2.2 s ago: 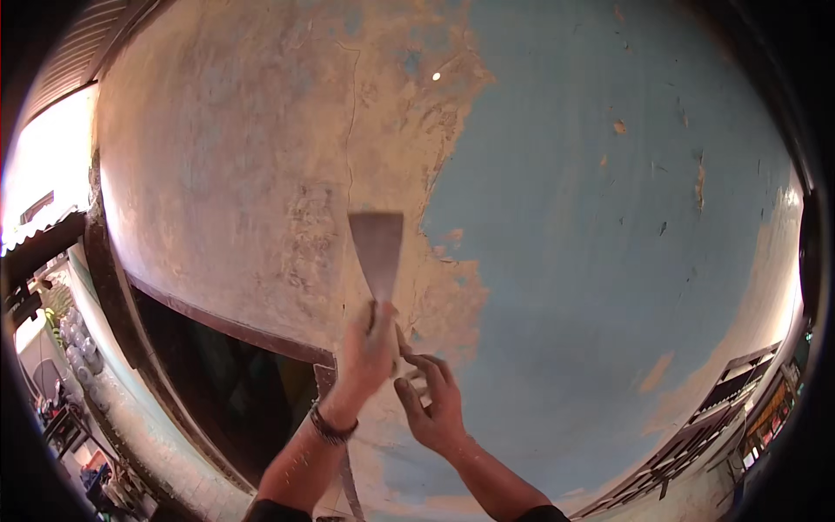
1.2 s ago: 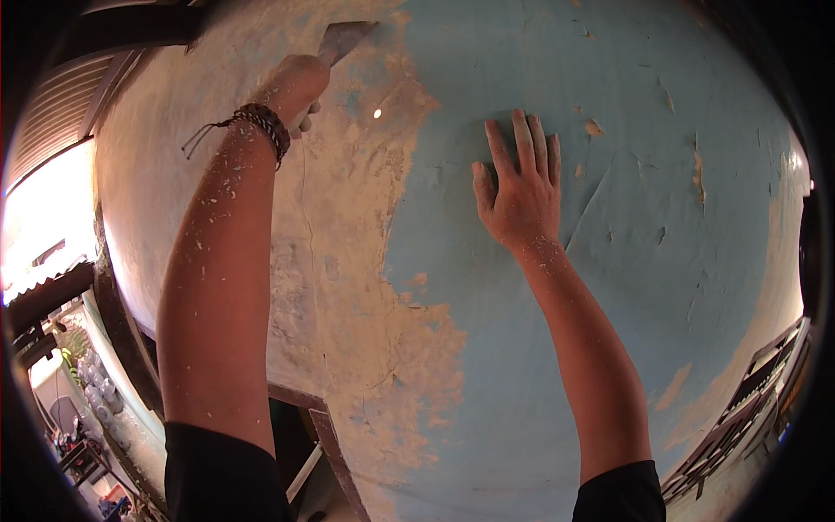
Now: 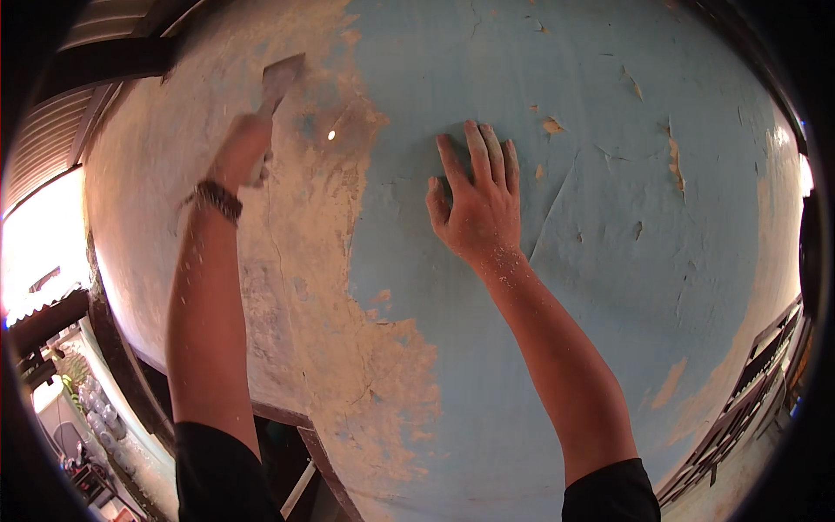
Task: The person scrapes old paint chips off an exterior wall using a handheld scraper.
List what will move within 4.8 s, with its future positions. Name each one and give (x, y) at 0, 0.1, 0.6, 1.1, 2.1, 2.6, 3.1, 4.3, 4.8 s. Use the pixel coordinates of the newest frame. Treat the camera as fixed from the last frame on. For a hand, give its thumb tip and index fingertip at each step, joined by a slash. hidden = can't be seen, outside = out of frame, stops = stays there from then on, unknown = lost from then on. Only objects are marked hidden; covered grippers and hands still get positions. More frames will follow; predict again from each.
wide-blade metal paint scraper: (274, 91) (276, 83) (254, 70) (245, 49) (292, 90) (299, 95) (301, 58) (310, 69) (300, 61)
left hand: (284, 73)/(270, 129) (284, 85)/(273, 129) (256, 70)/(240, 120) (252, 40)/(236, 85) (293, 102)/(288, 134) (299, 108)/(290, 144) (299, 75)/(288, 116) (321, 27)/(302, 74) (305, 59)/(286, 100)

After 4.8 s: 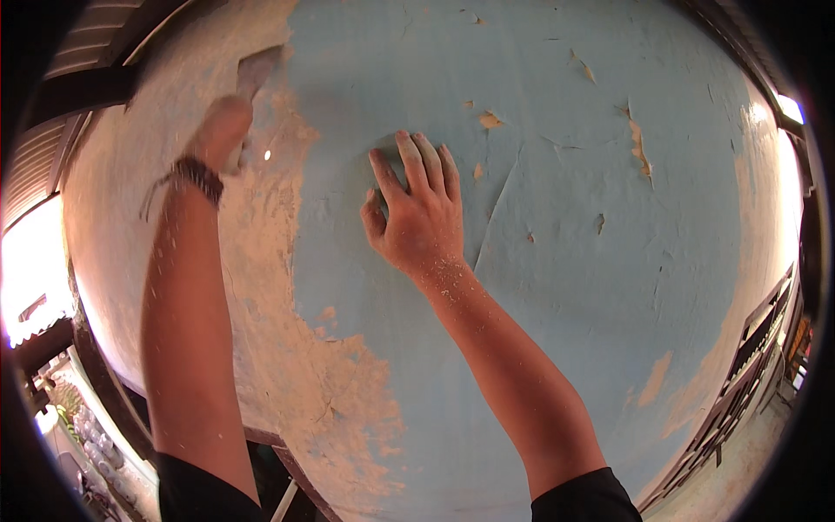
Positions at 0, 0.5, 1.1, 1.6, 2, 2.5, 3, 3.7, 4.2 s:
wide-blade metal paint scraper: (252, 80) (257, 58) (264, 81) (302, 323) outside outside outside outside outside
left hand: (255, 78)/(242, 119) (264, 56)/(256, 98) (265, 150)/(247, 144) (298, 343)/(306, 350) outside outside outside outside outside
right hand: (384, 189)/(383, 152) (387, 192)/(386, 153) (390, 189)/(387, 153) (394, 183)/(387, 149) (395, 198)/(388, 165) (393, 407)/(386, 375) (426, 482)/(400, 460) outside outside

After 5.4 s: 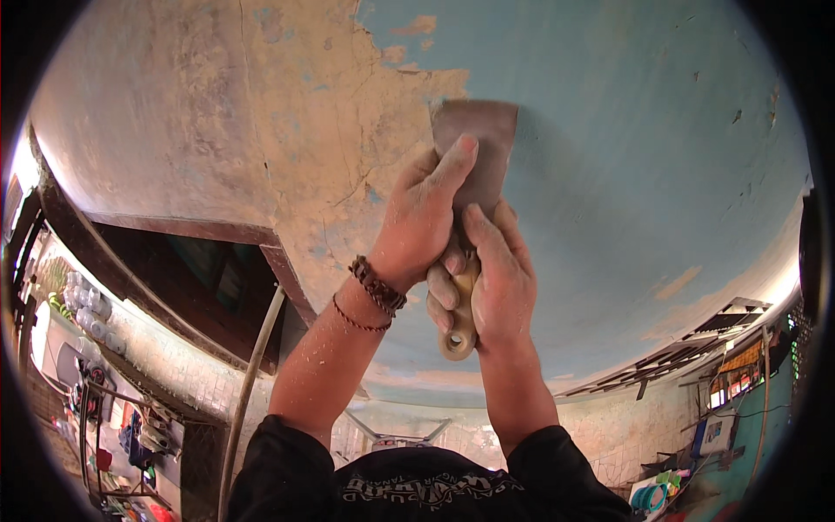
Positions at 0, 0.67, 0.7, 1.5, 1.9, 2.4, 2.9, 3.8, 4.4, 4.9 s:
wide-blade metal paint scraper: (475, 189) (477, 164) (474, 166) (436, 322) (442, 288) (453, 260) (449, 288) (440, 296) (435, 281) (439, 275)
left hand: (460, 144)/(472, 167) (467, 128)/(478, 142) (464, 131)/(474, 149) (434, 327)/(439, 334) (437, 277)/(446, 287) (448, 251)/(454, 264) (447, 267)/(446, 283) (434, 287)/(440, 297) (425, 270)/(438, 284) (430, 263)/(441, 275)
right hand: (478, 208)/(465, 210) (479, 192)/(469, 195) (474, 194)/(462, 197) (433, 350)/(428, 351) (442, 325)/(436, 301) (452, 307)/(448, 278) (447, 317)/(444, 292) (436, 337)/(435, 310) (435, 322)/(435, 293) (437, 312)/(438, 285)

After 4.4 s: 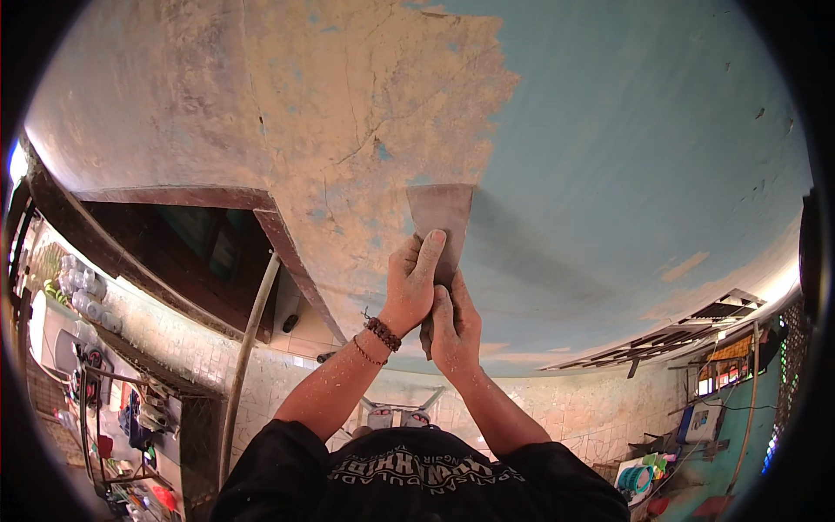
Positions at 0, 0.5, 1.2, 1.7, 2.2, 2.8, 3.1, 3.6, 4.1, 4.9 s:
wide-blade metal paint scraper: (444, 247) (449, 240) (439, 231) (445, 250) (483, 155) (476, 117) (474, 101) (458, 77) (445, 83) (450, 60)
left hand: (434, 234)/(447, 249) (440, 226)/(451, 240) (428, 221)/(439, 235) (437, 226)/(441, 247) (480, 130)/(479, 157) (466, 70)/(471, 96) (465, 51)/(475, 78) (448, 25)/(464, 53) (431, 22)/(450, 53) outside/(458, 37)
right hand: (443, 291)/(443, 260) (447, 280)/(447, 251) (430, 282)/(434, 251) (441, 285)/(440, 254) (474, 219)/(464, 180) (484, 172)/(471, 119) (485, 149)/(465, 109) (465, 129)/(448, 87) (439, 125)/(429, 81) (442, 110)/(443, 58)

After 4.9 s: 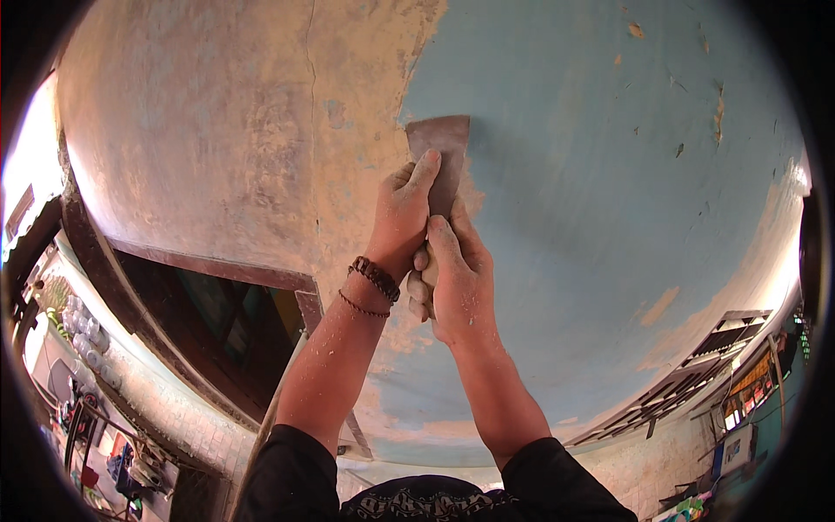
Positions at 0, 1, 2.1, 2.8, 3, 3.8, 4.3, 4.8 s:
wide-blade metal paint scraper: (442, 191) (452, 178) (422, 162) (416, 135) (413, 139) (433, 208) (449, 204) (444, 202)
left hand: (432, 153)/(447, 173) (435, 150)/(453, 171) (422, 133)/(429, 156) (421, 104)/(426, 127) (414, 104)/(421, 129) (428, 178)/(431, 200) (440, 169)/(452, 197) (430, 161)/(440, 184)
right hand: (438, 222)/(439, 188) (461, 212)/(456, 181) (413, 197)/(407, 174) (403, 164)/(396, 144) (393, 165)/(389, 147) (430, 243)/(421, 217) (449, 238)/(437, 217) (437, 230)/(423, 214)

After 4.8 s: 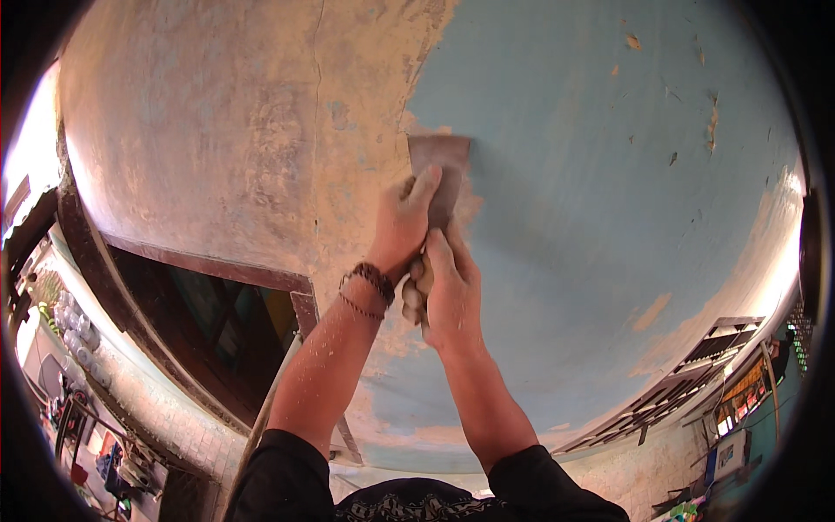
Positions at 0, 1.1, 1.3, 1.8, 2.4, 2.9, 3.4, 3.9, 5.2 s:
wide-blade metal paint scraper: (441, 204) (457, 208) (460, 220) (465, 221) (478, 209) (463, 193) (456, 220) (456, 192) (467, 205)
left hand: (428, 164)/(436, 187) (450, 181)/(458, 204) (450, 189)/(453, 219) (455, 190)/(457, 222) (464, 179)/(477, 206) (446, 173)/(461, 202) (450, 186)/(452, 211) (457, 166)/(457, 192) (463, 181)/(465, 210)
right hand: (434, 231)/(421, 215) (459, 244)/(456, 218) (460, 252)/(455, 228) (464, 253)/(459, 229) (491, 242)/(479, 222) (477, 235)/(469, 212) (449, 248)/(440, 227) (449, 232)/(446, 207) (469, 245)/(461, 225)

